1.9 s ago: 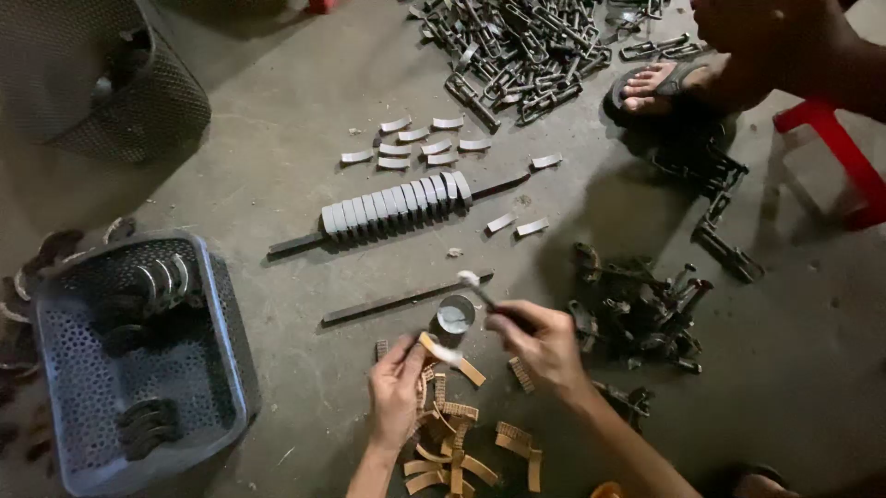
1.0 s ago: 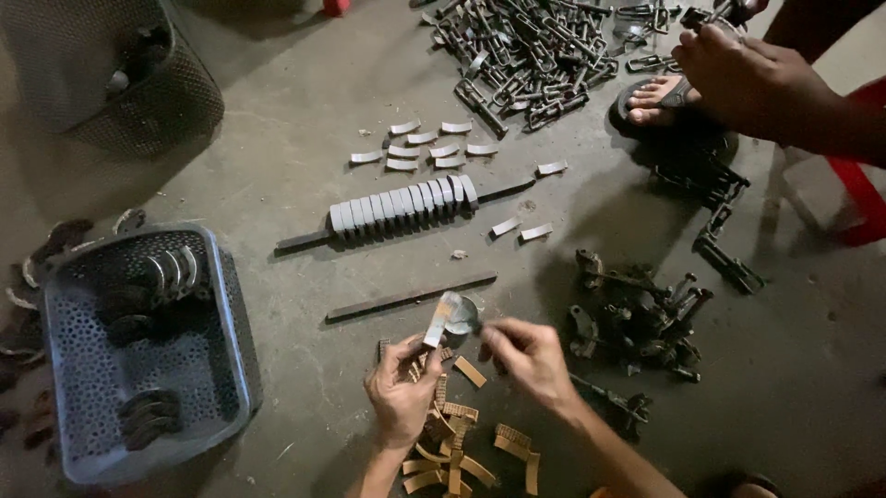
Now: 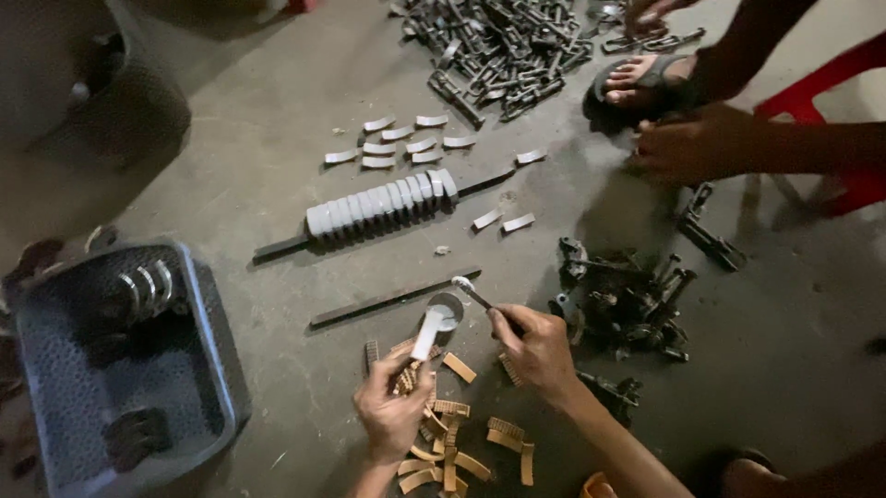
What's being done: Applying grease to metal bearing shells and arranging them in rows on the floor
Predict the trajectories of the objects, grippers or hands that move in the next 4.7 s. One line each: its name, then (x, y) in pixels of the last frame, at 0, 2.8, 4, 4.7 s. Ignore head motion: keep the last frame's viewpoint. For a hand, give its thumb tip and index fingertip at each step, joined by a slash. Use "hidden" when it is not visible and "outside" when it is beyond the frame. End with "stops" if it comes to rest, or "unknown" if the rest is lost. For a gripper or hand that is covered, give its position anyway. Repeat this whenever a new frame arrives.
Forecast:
metal grease spatula: (482, 300) hidden (473, 303) (439, 308)
curved bearing shell: (428, 333) (515, 197) stops
curved bearing shell: hidden hidden (424, 346) (407, 302)
left hand: (425, 366)/(411, 362) (452, 338)/(458, 339) (413, 366)/(410, 348) (413, 331)/(401, 316)
right hand: (494, 318)/(491, 311) (620, 470)/(616, 463) (488, 324)/(486, 341) (451, 316)/(447, 323)

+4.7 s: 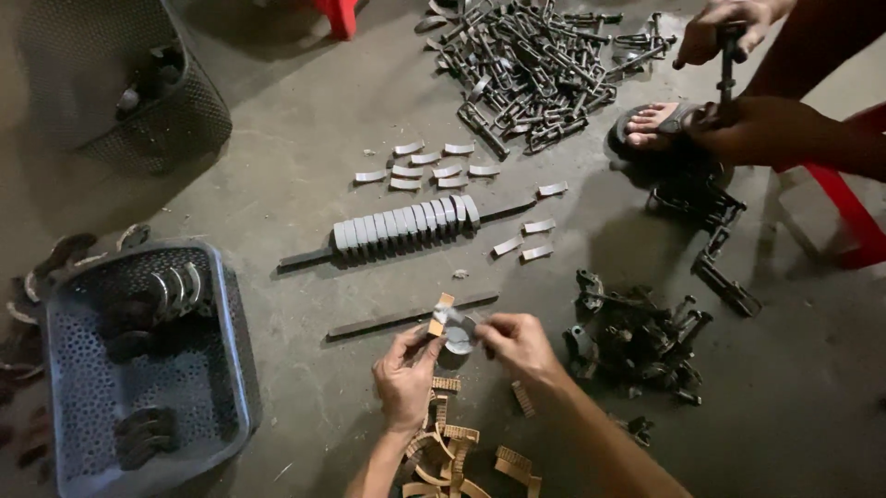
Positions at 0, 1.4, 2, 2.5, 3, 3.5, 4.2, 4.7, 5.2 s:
metal grease spatula: (467, 324) (480, 285) (466, 329) (483, 320) (511, 350) (503, 341) (490, 328) (500, 335) (491, 340)
curved bearing shell: (440, 314) (473, 330) (450, 318) (459, 324) (483, 262) (592, 227) (582, 237) stops
left hand: (443, 344)/(433, 327) (476, 366)/(445, 318) (451, 347)/(436, 329) (452, 348)/(441, 336) (465, 287)/(458, 266) (569, 237)/(573, 230) (479, 493)/(495, 468) (474, 416)/(462, 385) (462, 428)/(454, 420)
right hand: (478, 332)/(473, 339) (487, 312)/(484, 295) (482, 342)/(475, 344) (496, 338)/(493, 334) (518, 369)/(514, 364) (508, 400)/(509, 394) (498, 343)/(500, 327) (510, 351)/(511, 334) (499, 356)/(498, 339)

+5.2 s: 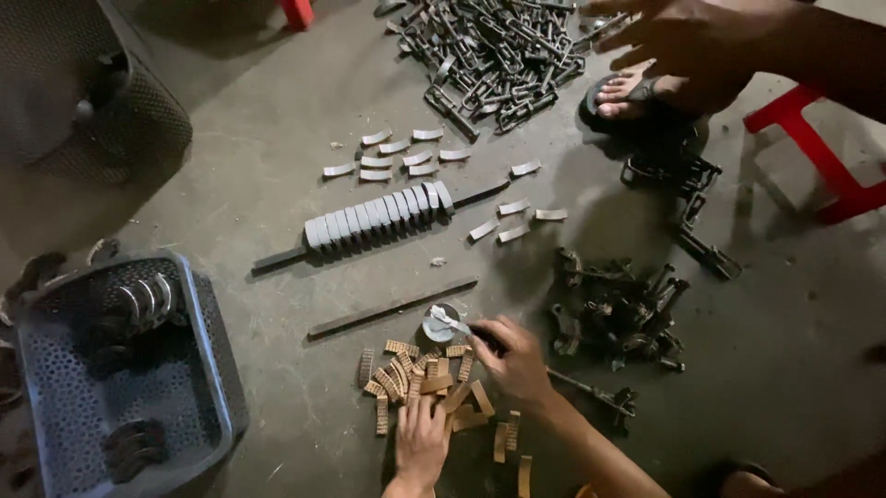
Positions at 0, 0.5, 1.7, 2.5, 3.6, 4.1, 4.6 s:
metal grease spatula: (462, 328) (463, 329) (440, 311) (442, 317) (441, 281) (450, 315) (454, 309)
curved bearing shell: hidden hidden (393, 300) (415, 314) (427, 323) (411, 317) (426, 319)
left hand: (449, 417)/(441, 410) (441, 426)/(441, 404) (392, 326)/(381, 311) (418, 340)/(405, 334) (425, 350)/(416, 329) (414, 344)/(399, 330) (426, 350)/(414, 336)
right hand: (472, 343)/(469, 326) (470, 343)/(469, 327) (452, 328)/(447, 337) (454, 325)/(453, 323) (448, 308)/(443, 295) (461, 324)/(460, 328) (466, 323)/(461, 316)

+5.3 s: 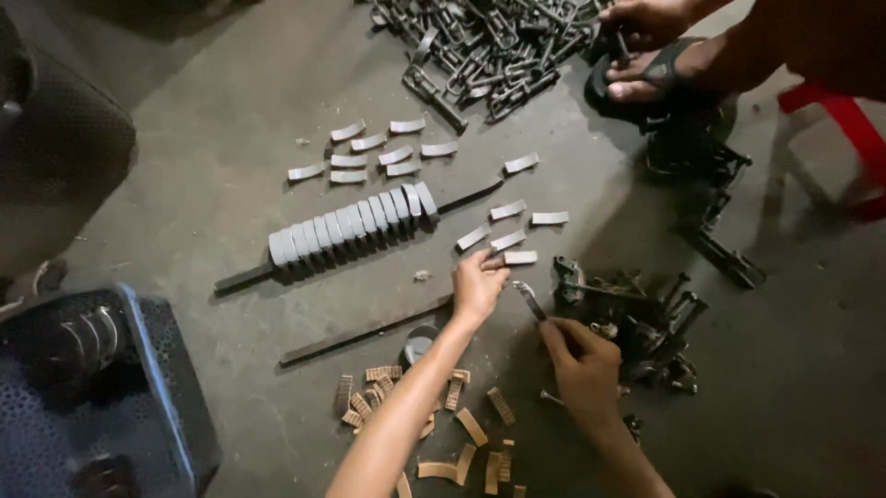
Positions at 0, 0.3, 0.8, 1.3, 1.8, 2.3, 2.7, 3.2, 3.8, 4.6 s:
metal grease spatula: (534, 306) (480, 306) (430, 346) (422, 360) (405, 386) (407, 379) (423, 359) (400, 358) (391, 402) (420, 371)
curved bearing shell: hidden hidden hidden (356, 386) (368, 382) (379, 388) (381, 398) (401, 398) (375, 381) (392, 381)
left hand: (504, 275)/(494, 253) (418, 333)/(417, 319) (413, 417)/(424, 404) (351, 411)/(335, 390) (368, 423)/(350, 414) (378, 423)/(361, 418) (360, 419)/(360, 387) (394, 435)/(379, 411) (372, 427)/(353, 411) (386, 419)/(371, 413)
right hand: (548, 332)/(548, 324) (496, 327)/(492, 316) (443, 362)/(441, 342) (434, 381)/(428, 379) (420, 400)/(418, 394) (421, 396)/(418, 392) (432, 388)/(424, 368) (413, 393)/(408, 371) (405, 415)/(401, 420) (437, 391)/(435, 389)

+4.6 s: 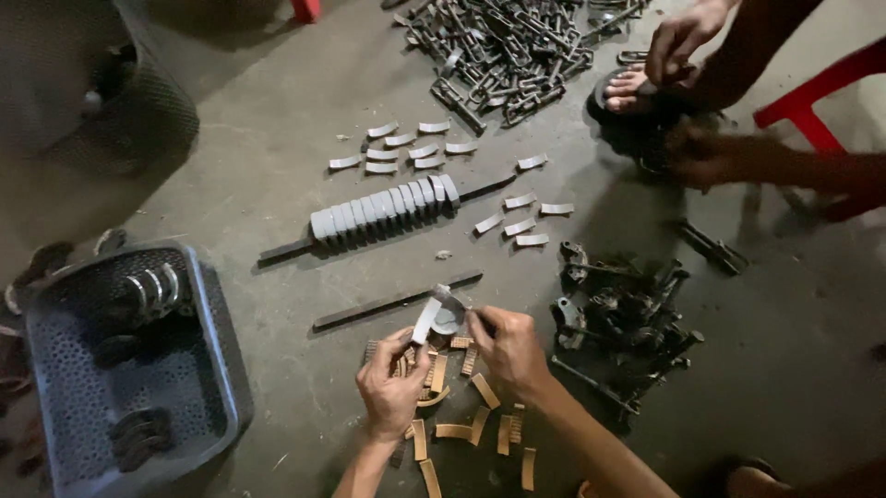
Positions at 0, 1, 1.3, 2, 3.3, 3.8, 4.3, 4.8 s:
metal grease spatula: (455, 304) (517, 278) (484, 297) (459, 327) (480, 299) (455, 285) (444, 328) (448, 332)
curved bearing shell: (426, 321) (491, 245) stops
curved bearing shell: hidden hidden hidden (411, 325) (429, 343) (444, 329) (429, 315) (429, 320)
left hand: (422, 350)/(410, 341) (471, 328)/(474, 320) (460, 403)/(491, 372) (410, 358)/(398, 352) (409, 348)/(410, 327) (445, 360)/(428, 335) (428, 344)/(412, 327) (427, 351)/(416, 340)
right hand: (470, 321)/(468, 321) (531, 296)/(522, 294) (499, 314)/(493, 304) (474, 346)/(470, 359) (488, 321)/(479, 320) (465, 313)/(458, 305) (457, 342)/(453, 347) (464, 344)/(460, 346)

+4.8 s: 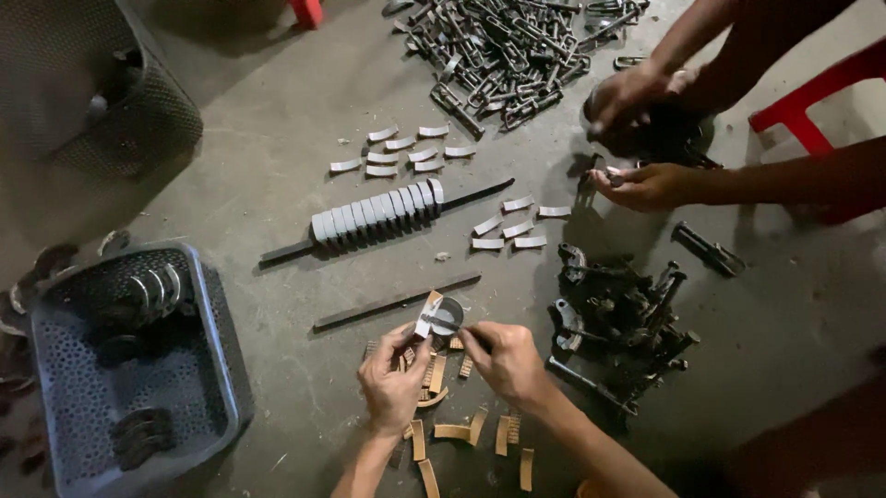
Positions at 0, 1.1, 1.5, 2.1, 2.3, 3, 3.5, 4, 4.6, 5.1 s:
metal grease spatula: (447, 325) (541, 347) (526, 302) (473, 324) (471, 323) (459, 320) (452, 322) (450, 328) (448, 332) (453, 315)
curved bearing shell: (428, 314) (550, 173) (531, 183) stops
curved bearing shell: hidden hidden hidden hidden hidden hidden hidden (409, 402) (401, 323) (418, 322)
left hand: (426, 344)/(416, 333) (537, 184)/(531, 165) (456, 303)/(457, 293) (429, 401)/(425, 398) (431, 422)/(421, 398) (395, 386)/(395, 371) (429, 390)/(431, 384) (412, 416)/(406, 403) (401, 353)/(387, 340) (417, 353)/(404, 345)
right hand: (462, 336)/(458, 339) (552, 362)/(551, 359) (537, 319)/(531, 306) (480, 337)/(475, 327) (482, 337)/(477, 330) (469, 343)/(462, 335) (462, 338)/(454, 336) (463, 344)/(459, 334) (464, 340)/(456, 344) (472, 330)/(468, 326)

